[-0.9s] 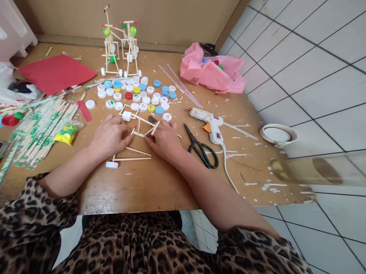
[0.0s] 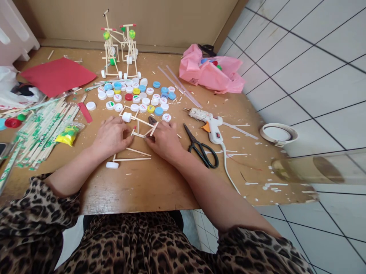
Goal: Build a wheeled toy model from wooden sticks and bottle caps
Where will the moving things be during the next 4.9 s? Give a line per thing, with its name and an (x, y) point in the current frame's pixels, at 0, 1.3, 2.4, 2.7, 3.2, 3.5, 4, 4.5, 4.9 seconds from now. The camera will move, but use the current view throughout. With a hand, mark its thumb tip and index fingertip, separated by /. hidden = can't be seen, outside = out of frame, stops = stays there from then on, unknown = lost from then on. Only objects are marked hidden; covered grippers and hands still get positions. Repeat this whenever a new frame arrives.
wooden stick body frame: (145, 126) (168, 107) (148, 118) (119, 121) (108, 123) (113, 121) stops
T-shaped stick handlebar with red tips: (136, 134) (142, 117) (128, 124) (113, 118) (105, 113) (109, 112) stops
left hand: (130, 136)/(129, 137) (141, 130)/(136, 122) (134, 126)/(131, 123) (115, 124)/(111, 126) (114, 124)/(109, 125) (117, 121)/(108, 125) (117, 121)/(109, 124) (114, 124)/(112, 125) (119, 123)/(114, 124)
right hand: (146, 135)/(145, 137) (151, 124)/(147, 126) (133, 139)/(137, 136) (135, 143)/(137, 138) (137, 142)/(138, 138) (139, 140)/(139, 136) (140, 136)/(139, 134) (131, 118)/(132, 122) (110, 111)/(111, 114)

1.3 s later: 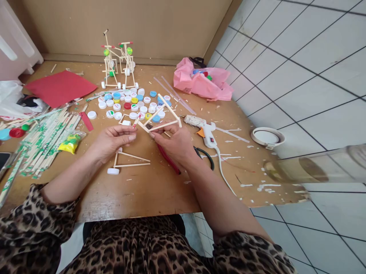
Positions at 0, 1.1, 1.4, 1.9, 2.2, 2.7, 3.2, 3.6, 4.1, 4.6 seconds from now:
wooden stick body frame: (164, 116) (146, 126) (119, 129) (109, 131) (114, 129) (113, 129) (114, 130) (115, 130) (118, 133) (121, 134)
T-shaped stick handlebar with red tips: (141, 125) (128, 131) (114, 126) (106, 122) (110, 121) (110, 121) (110, 121) (111, 122) (114, 125) (115, 125)
left hand: (139, 137)/(135, 129) (133, 134)/(130, 131) (115, 132)/(112, 134) (115, 132)/(110, 133) (117, 129)/(108, 132) (117, 129)/(109, 132) (114, 132)/(112, 133) (119, 131)/(114, 132) (123, 133)/(114, 134) (122, 133)/(115, 133)
right hand: (148, 131)/(145, 133) (132, 146)/(136, 142) (134, 150)/(136, 145) (136, 148)/(137, 145) (138, 146)/(138, 143) (138, 142)/(138, 141) (130, 126)/(131, 129) (111, 120)/(112, 122) (111, 124)/(111, 127) (109, 126)/(112, 129)

